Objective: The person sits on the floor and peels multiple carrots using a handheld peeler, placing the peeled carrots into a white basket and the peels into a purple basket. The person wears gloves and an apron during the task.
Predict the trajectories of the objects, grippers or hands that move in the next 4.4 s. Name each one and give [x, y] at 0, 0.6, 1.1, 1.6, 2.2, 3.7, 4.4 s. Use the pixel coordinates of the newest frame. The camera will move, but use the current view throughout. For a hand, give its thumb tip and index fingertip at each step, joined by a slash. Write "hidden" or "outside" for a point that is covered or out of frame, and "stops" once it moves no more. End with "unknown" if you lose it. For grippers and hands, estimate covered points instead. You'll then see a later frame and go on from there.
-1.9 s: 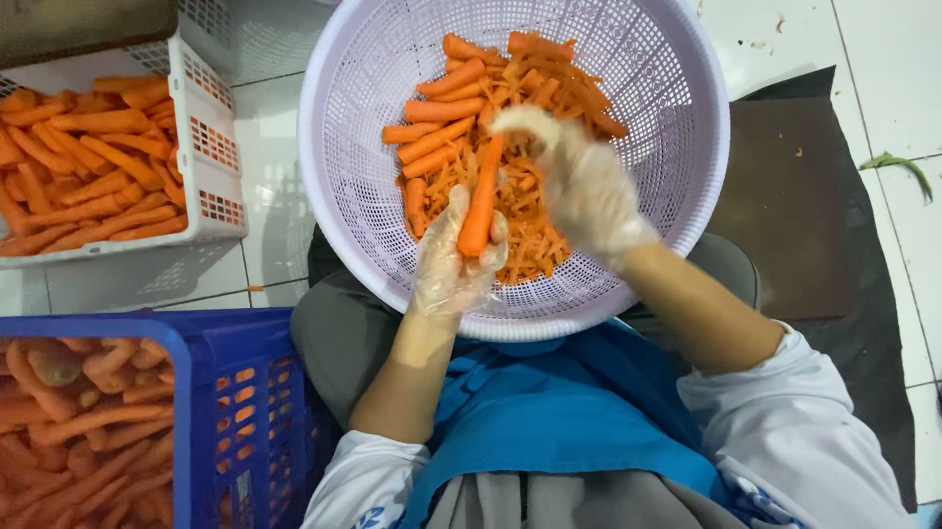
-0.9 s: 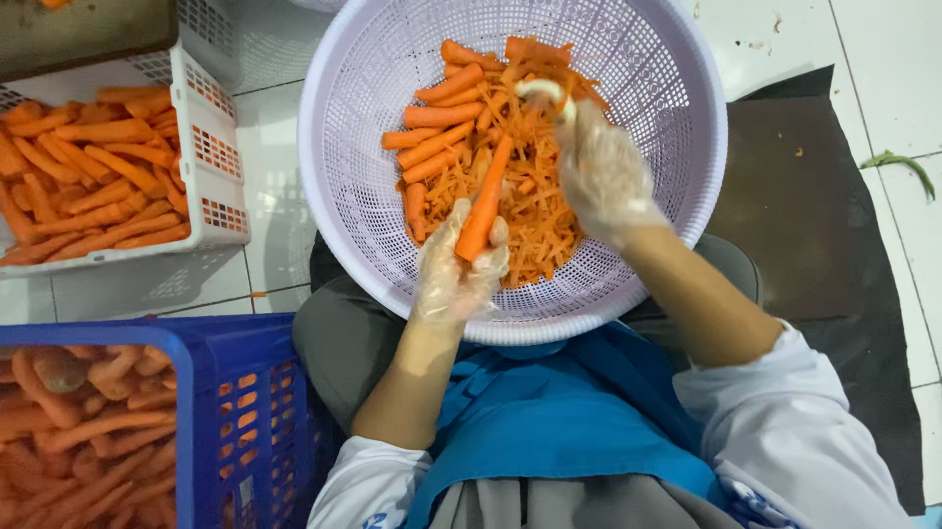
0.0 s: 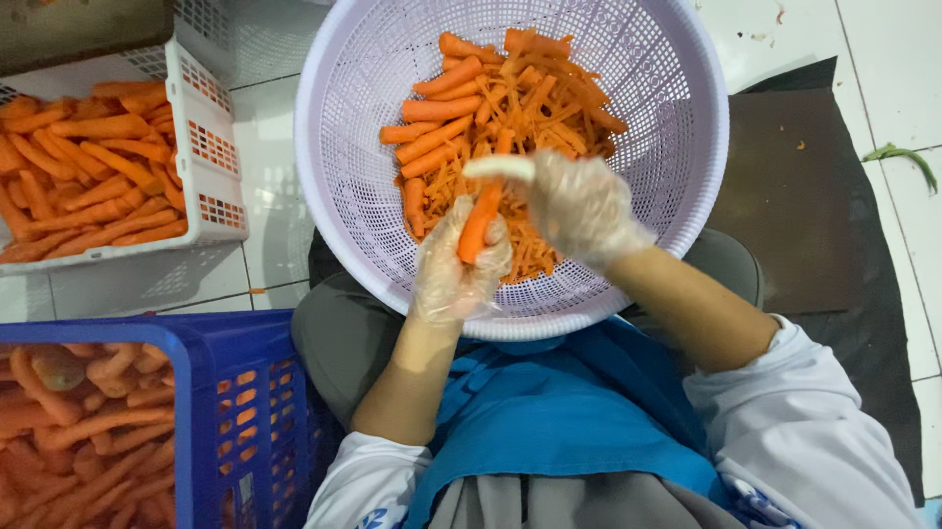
white handheld peeler: [508, 168] [566, 82] [501, 230] [521, 141] [491, 204] [570, 91] [548, 120]
tapered carrot: [486, 200] [503, 207] [475, 180] [496, 200] [490, 188] [484, 196] [485, 197]
left hand: [455, 199]/[491, 207] [469, 206]/[508, 207] [474, 207]/[481, 204] [466, 205]/[484, 232] [457, 200]/[507, 216] [456, 199]/[502, 185] [465, 196]/[500, 190]
right hand: [514, 184]/[536, 166] [552, 125]/[541, 135] [503, 243]/[493, 226] [531, 169]/[554, 172] [493, 200]/[517, 182] [571, 115]/[575, 126] [558, 147]/[552, 146]

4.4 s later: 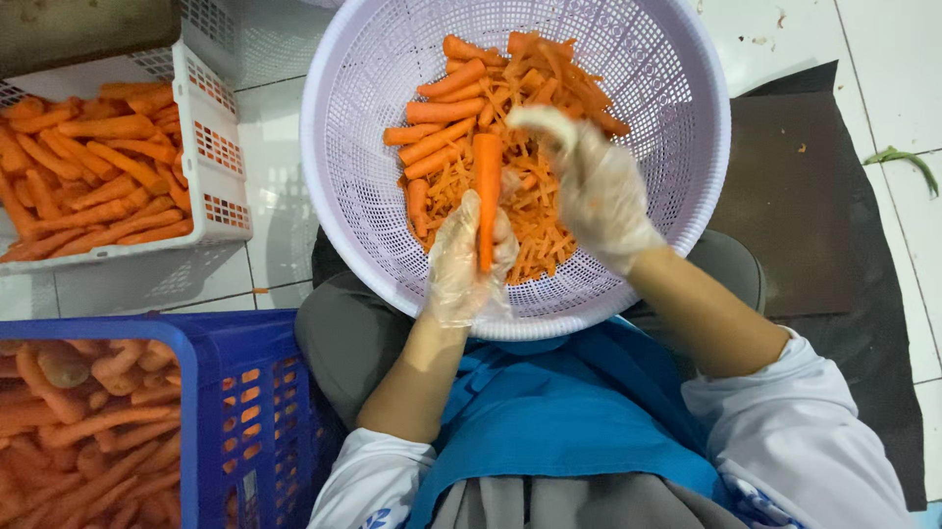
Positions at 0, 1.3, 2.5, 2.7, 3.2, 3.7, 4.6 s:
white handheld peeler: [551, 122] [526, 164] [560, 100] [535, 122] [568, 89] [570, 96] [502, 177]
tapered carrot: [487, 198] [483, 200] [502, 210] [500, 210] hidden hidden hidden
slender curved carrot: [414, 134] [414, 134] [414, 134] [414, 134] [414, 134] [408, 131] [498, 197]
left hand: [467, 198]/[503, 192] [463, 200]/[507, 196] [493, 204]/[508, 205] [505, 222]/[503, 189] [318, 112]/[288, 100] [437, 144]/[425, 127] [462, 197]/[486, 202]
right hand: [560, 149]/[555, 148] [532, 167]/[545, 171] [558, 128]/[537, 143] [523, 181]/[520, 164] [553, 134]/[550, 143] [556, 138]/[551, 139] [517, 198]/[523, 176]

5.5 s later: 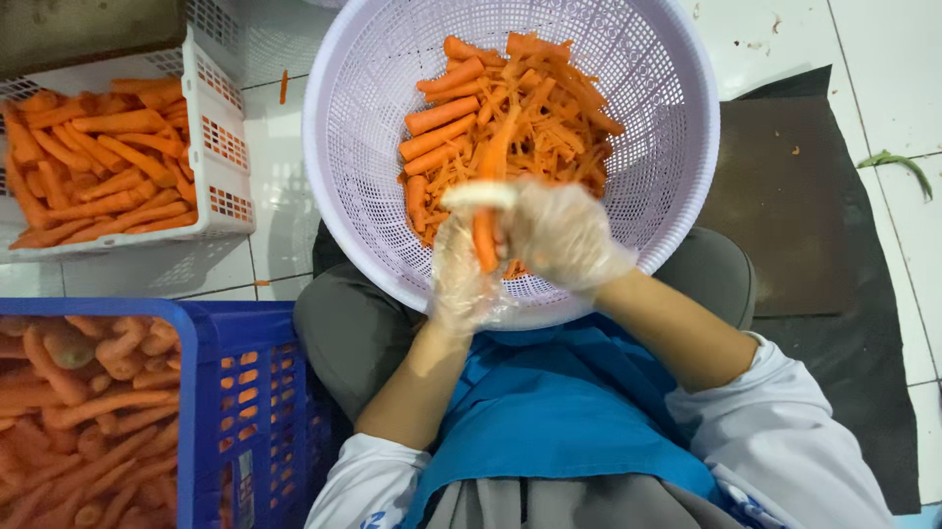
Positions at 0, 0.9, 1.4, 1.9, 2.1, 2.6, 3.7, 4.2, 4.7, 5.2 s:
white handheld peeler: [489, 194] [534, 113] [592, 80] [578, 99] [578, 90] [528, 177] [568, 101] [533, 158] [558, 118] [508, 183]
slender curved carrot: [489, 195] [494, 184] [515, 147] [535, 112] [543, 99] [526, 176] [516, 192] [507, 208] [524, 201] [501, 187]
left hand: [458, 210]/[482, 207] [471, 204]/[506, 211] [459, 90]/[464, 95] [479, 119]/[452, 102] [498, 149]/[485, 130] [522, 216]/[529, 185] [514, 230]/[511, 175] [520, 229]/[508, 195] [523, 232]/[512, 184] [507, 232]/[515, 213]
right hand: [506, 206]/[514, 199] [546, 141]/[563, 141] [588, 109]/[570, 124] [556, 124]/[556, 140] [543, 131]/[545, 124] [545, 190]/[557, 179] [570, 130]/[579, 143] [543, 173]/[559, 179] [535, 172]/[532, 166] [530, 194]/[528, 177]

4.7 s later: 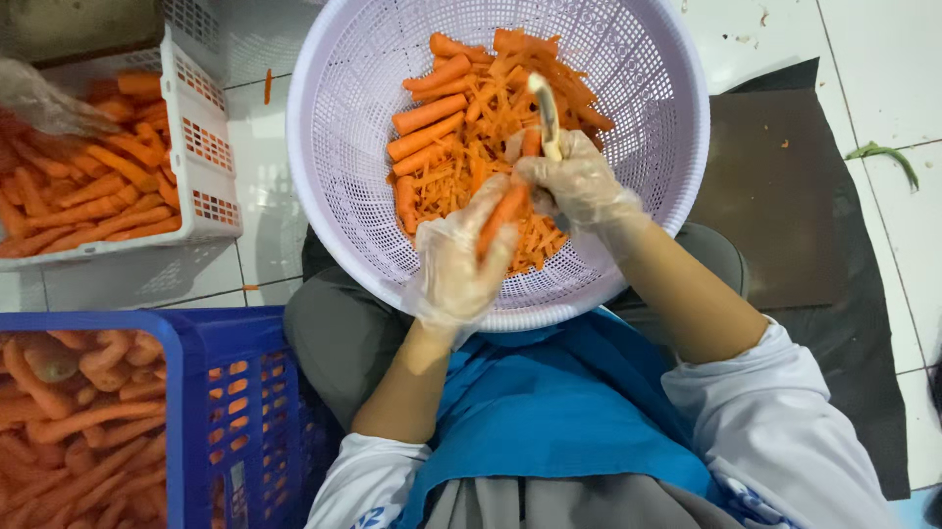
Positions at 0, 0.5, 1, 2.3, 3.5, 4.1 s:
white handheld peeler: [546, 112] [497, 178] [509, 167] [589, 81] [543, 94] [561, 72]
slender curved carrot: [512, 195] [489, 182] [489, 202] [484, 171] [491, 205] [489, 207]
left hand: [512, 227]/[501, 179] [496, 228]/[505, 208] [473, 221]/[501, 210] [492, 214]/[496, 192] [453, 203]/[494, 220] [458, 204]/[505, 202]
right hand: [523, 166]/[520, 160] [519, 189]/[517, 171] [518, 168]/[531, 170] [555, 141]/[552, 143] [551, 127]/[540, 118] [560, 99]/[574, 115]

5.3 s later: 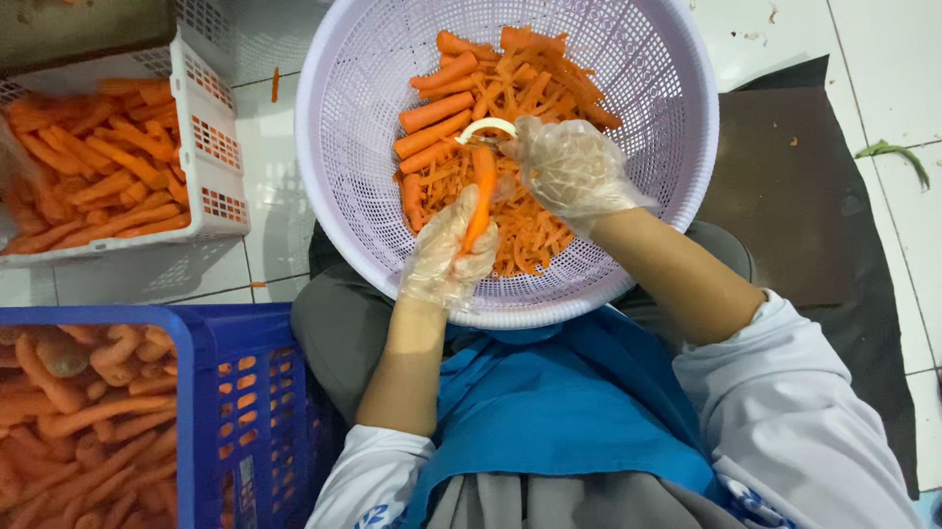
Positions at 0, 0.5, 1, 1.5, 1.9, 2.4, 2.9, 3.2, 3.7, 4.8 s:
white handheld peeler: [495, 126] [479, 201] [493, 166] [492, 197] [520, 144] [582, 61] [566, 64] [488, 192] [491, 180] [563, 85]
left hand: [461, 189]/[485, 212] [469, 197]/[493, 199] [462, 198]/[482, 218] [464, 197]/[497, 218] [462, 196]/[490, 229] [453, 204]/[495, 222] [465, 202]/[508, 201] [463, 195]/[495, 202] [455, 183]/[472, 234] [387, 120]/[366, 110]
right hand: [510, 149]/[543, 150] [500, 199]/[520, 189] [521, 162]/[502, 149] [502, 210]/[520, 184] [530, 163]/[542, 154] [581, 96]/[583, 112] [573, 85]/[569, 117] [502, 201]/[526, 188] [504, 182]/[528, 157] [567, 114]/[573, 132]

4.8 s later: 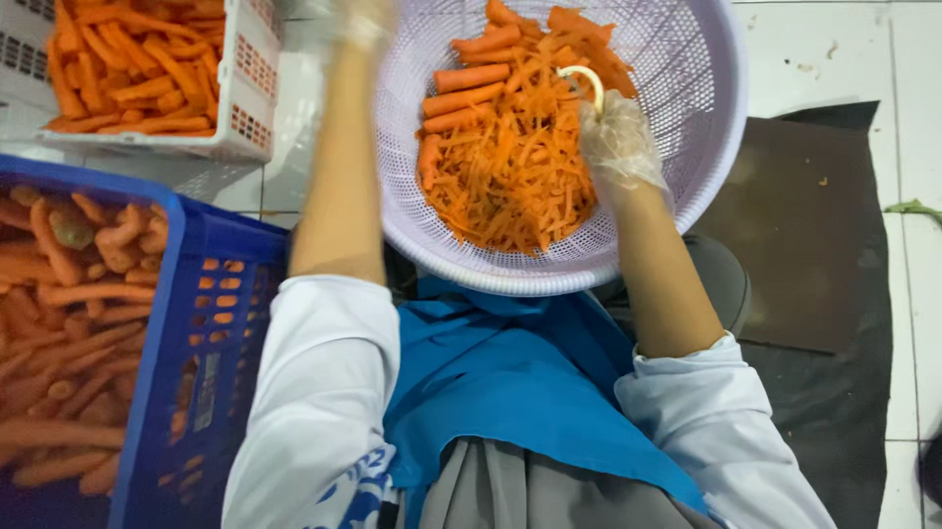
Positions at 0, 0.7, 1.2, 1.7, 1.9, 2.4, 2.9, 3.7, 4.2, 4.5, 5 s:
white handheld peeler: [589, 81] [596, 58] [578, 105] [545, 108] [583, 87] [596, 77] [594, 77] [491, 171] [494, 195] [592, 73] [572, 93]
thick blunt carrot: [473, 78] [522, 65] [510, 178] [491, 178] [494, 171] [491, 172] [492, 171] [478, 173] [488, 176] [493, 181] [498, 175]
left hand: [413, 88]/[395, 74] [511, 56]/[524, 60] [463, 174]/[505, 180] [453, 179]/[487, 181] [456, 176]/[495, 174] [451, 175]/[497, 174] [454, 178]/[496, 173] [454, 177]/[487, 177] [467, 180]/[493, 180] [464, 175]/[496, 186] [465, 171]/[511, 184]
right hand: [587, 111]/[590, 131] [589, 85]/[593, 108] [586, 123]/[598, 143] [557, 137]/[575, 153] [579, 121]/[587, 135] [586, 110]/[595, 130] [592, 106]/[597, 123] [501, 182]/[517, 174] [518, 201]/[529, 189] [584, 101]/[593, 125] [573, 111]/[588, 131]

